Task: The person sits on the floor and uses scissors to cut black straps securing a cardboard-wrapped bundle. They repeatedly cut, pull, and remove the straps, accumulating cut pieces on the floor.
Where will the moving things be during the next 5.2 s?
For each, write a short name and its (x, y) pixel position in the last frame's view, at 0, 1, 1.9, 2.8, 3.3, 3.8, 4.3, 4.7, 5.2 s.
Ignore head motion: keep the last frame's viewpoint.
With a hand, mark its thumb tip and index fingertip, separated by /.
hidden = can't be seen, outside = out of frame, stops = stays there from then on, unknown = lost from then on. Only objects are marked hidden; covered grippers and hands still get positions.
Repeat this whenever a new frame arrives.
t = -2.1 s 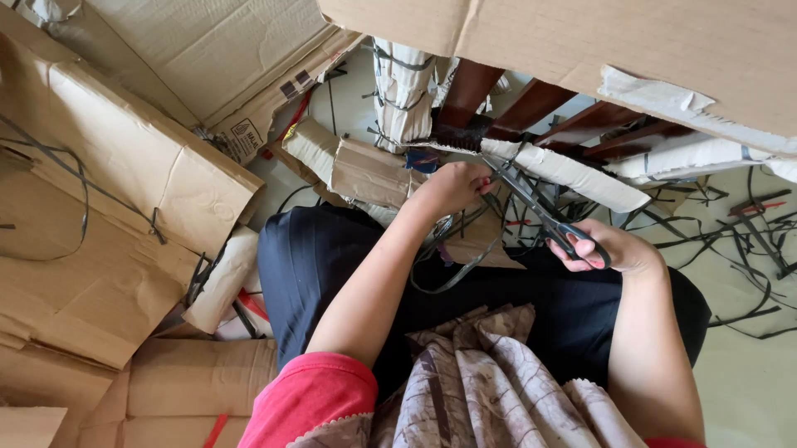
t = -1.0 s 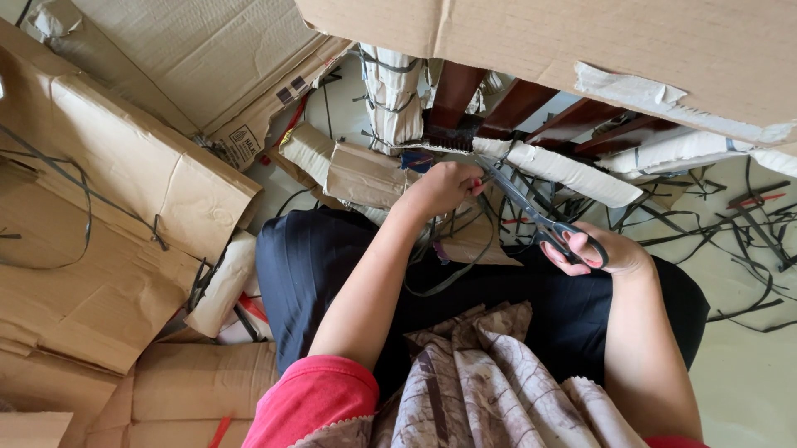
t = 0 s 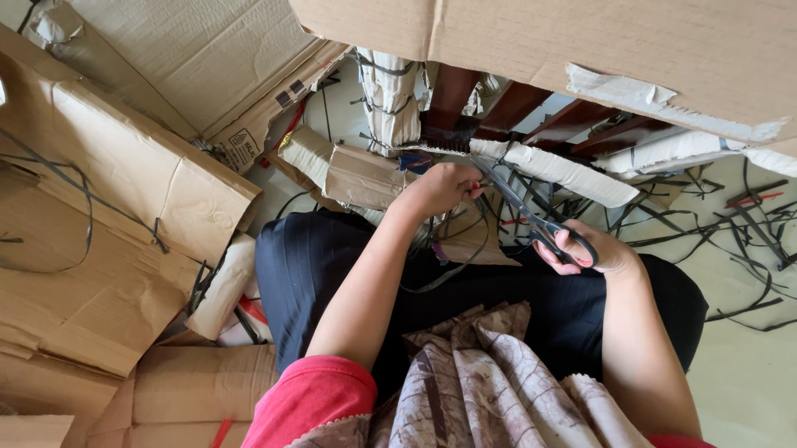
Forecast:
black-handled scissors: (533, 219) (514, 206) stops
long black strap: (477, 233) (497, 251) (482, 192) (475, 216) (476, 211) (445, 161) (430, 188) (426, 169) (462, 181)
left hand: (473, 187)/(471, 199) (498, 210)/(503, 210) (459, 133)/(458, 125) (444, 163)/(429, 146) (460, 146)/(454, 126) (431, 135)/(427, 139) (440, 119)/(438, 114) (440, 146)/(430, 149) (443, 127)/(446, 144)
right hand: (557, 229)/(553, 265) (551, 205)/(525, 219) (523, 235)/(529, 240) (477, 217)/(469, 233) (478, 214)/(463, 219) (460, 182)/(456, 140) (443, 191)/(441, 192) (437, 169)/(438, 172) (460, 193)/(456, 199)

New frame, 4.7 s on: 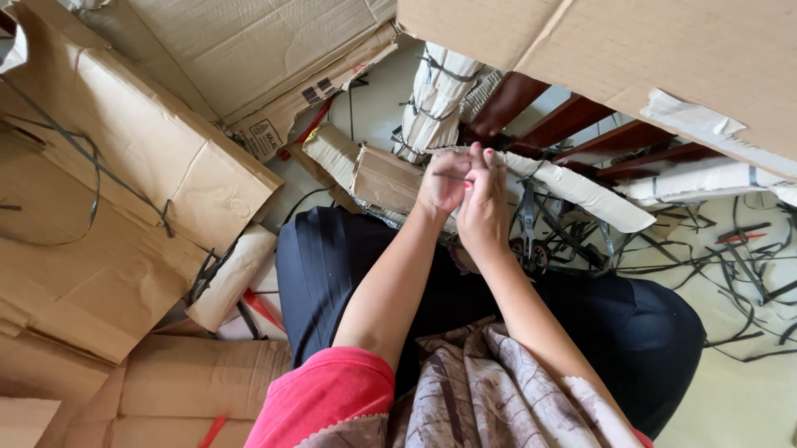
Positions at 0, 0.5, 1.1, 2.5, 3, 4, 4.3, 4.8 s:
long black strap: (456, 179) (482, 195) (466, 182) (458, 169) (464, 150) (461, 146) (454, 151) (458, 158)
left hand: (469, 159)/(460, 160) (470, 141)/(470, 158) (473, 142)/(470, 152) (453, 160)/(463, 153) (458, 139)/(463, 126) (452, 152)/(462, 127) (441, 154)/(450, 139) (453, 154)/(445, 153)
right hand: (468, 180)/(467, 184) (479, 206)/(475, 212) (450, 166)/(449, 169) (452, 164)/(448, 170) (458, 159)/(462, 161) (460, 148)/(459, 146) (461, 149)/(466, 145) (464, 154)/(463, 148)

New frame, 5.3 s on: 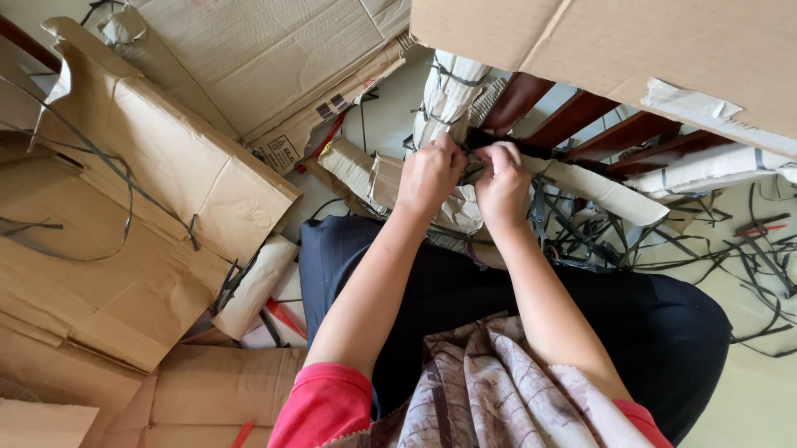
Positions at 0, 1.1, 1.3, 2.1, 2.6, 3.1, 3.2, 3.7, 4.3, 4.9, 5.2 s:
long black strap: (471, 165) (475, 161) (472, 161) (480, 174) (495, 180) (514, 203) (521, 203) (519, 193) (521, 196) (521, 195) (520, 187)
left hand: (460, 157)/(448, 155) (467, 153)/(474, 164) (466, 161)/(474, 168) (483, 177)/(480, 179) (501, 178)/(494, 178) (505, 202)/(508, 203) (516, 202)/(517, 186) (512, 206)/(515, 175) (514, 209)/(511, 175) (517, 198)/(524, 188) (520, 189)/(516, 184)
right hand: (491, 154)/(479, 153) (480, 164)/(483, 170) (477, 165)/(482, 169) (484, 192)/(486, 170) (503, 195)/(509, 193) (507, 206)/(513, 211) (514, 201)/(518, 205) (522, 196)/(524, 191) (520, 202)/(519, 198) (526, 202)/(518, 199) (514, 203)/(517, 193)

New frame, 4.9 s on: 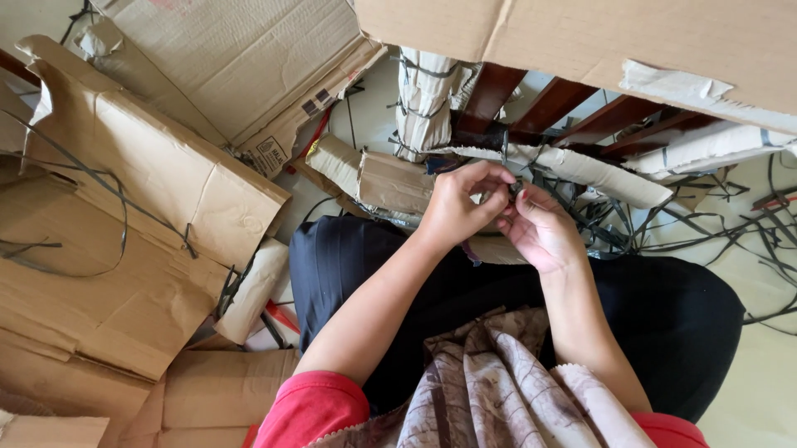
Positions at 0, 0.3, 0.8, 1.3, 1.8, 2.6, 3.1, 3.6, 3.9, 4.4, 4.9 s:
long black strap: (513, 187) (511, 178) (499, 175) (504, 169) (511, 176) (522, 173) (519, 179) (512, 187) (496, 172) (424, 194) (447, 196)
left hand: (507, 191)/(513, 180) (510, 181)/(505, 176) (480, 160)/(481, 165) (509, 184)/(506, 175) (483, 150)/(496, 145) (508, 181)/(512, 179) (512, 182)/(511, 174) (507, 183)/(506, 177) (432, 126)/(444, 128) (352, 117)/(353, 110) (402, 139)/(394, 139)
right hand: (520, 192)/(512, 189) (507, 194)/(510, 184) (492, 201)/(494, 195) (499, 187)/(499, 182) (496, 201)/(498, 207) (522, 178)/(523, 176) (524, 187)/(524, 183) (522, 187)/(520, 184) (526, 204)/(523, 204) (465, 244)/(460, 255) (463, 243)/(448, 238)

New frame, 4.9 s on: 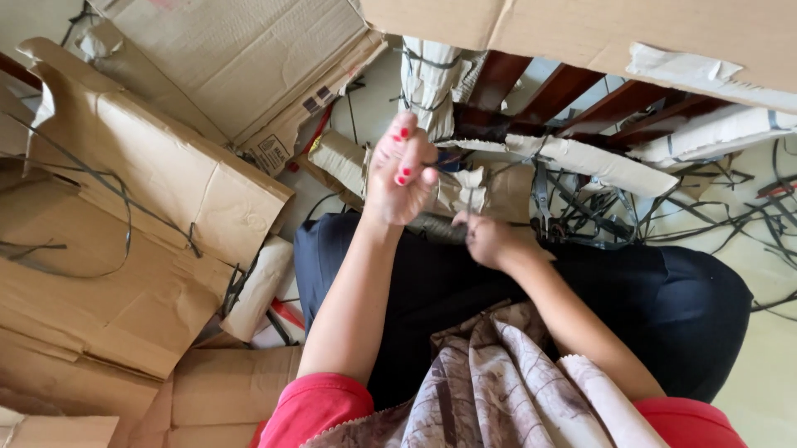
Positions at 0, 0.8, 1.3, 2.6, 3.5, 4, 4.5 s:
long black strap: (451, 193) (459, 180) (452, 161) (451, 158) (461, 140) (458, 143) (454, 131)
left hand: (406, 136)/(398, 136) (443, 170)/(434, 169) (435, 147)/(422, 153) (449, 139)/(439, 132) (452, 134)/(459, 119) (459, 125)/(453, 123) (452, 136)/(447, 139)
right hand: (468, 239)/(453, 234) (467, 171)/(451, 174) (454, 164)/(454, 167) (453, 148)/(443, 155) (472, 126)/(449, 125) (462, 139)/(459, 119) (447, 126)/(458, 109)

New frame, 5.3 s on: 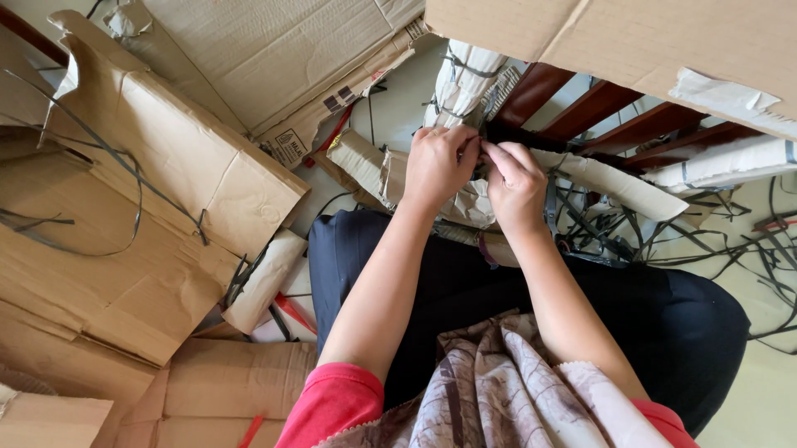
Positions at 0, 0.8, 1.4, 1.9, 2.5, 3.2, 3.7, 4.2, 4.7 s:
long black strap: (482, 147) (477, 154) (485, 153) (494, 160) (483, 158) (484, 157) (496, 159) (492, 149) (489, 153)
left hand: (477, 143)/(475, 140) (472, 161)/(472, 142) (455, 144)/(467, 155) (480, 154)/(478, 161) (476, 142)/(476, 145) (471, 149)/(490, 136) (490, 150)/(493, 144) (486, 156)/(488, 152) (480, 169)/(487, 141)
right hand: (496, 149)/(483, 147) (485, 160)/(485, 158) (512, 146)/(505, 152) (506, 166)/(503, 165) (500, 161)/(491, 160) (493, 159)/(485, 154) (508, 163)/(523, 145) (499, 139)/(511, 132) (498, 149)/(498, 144)

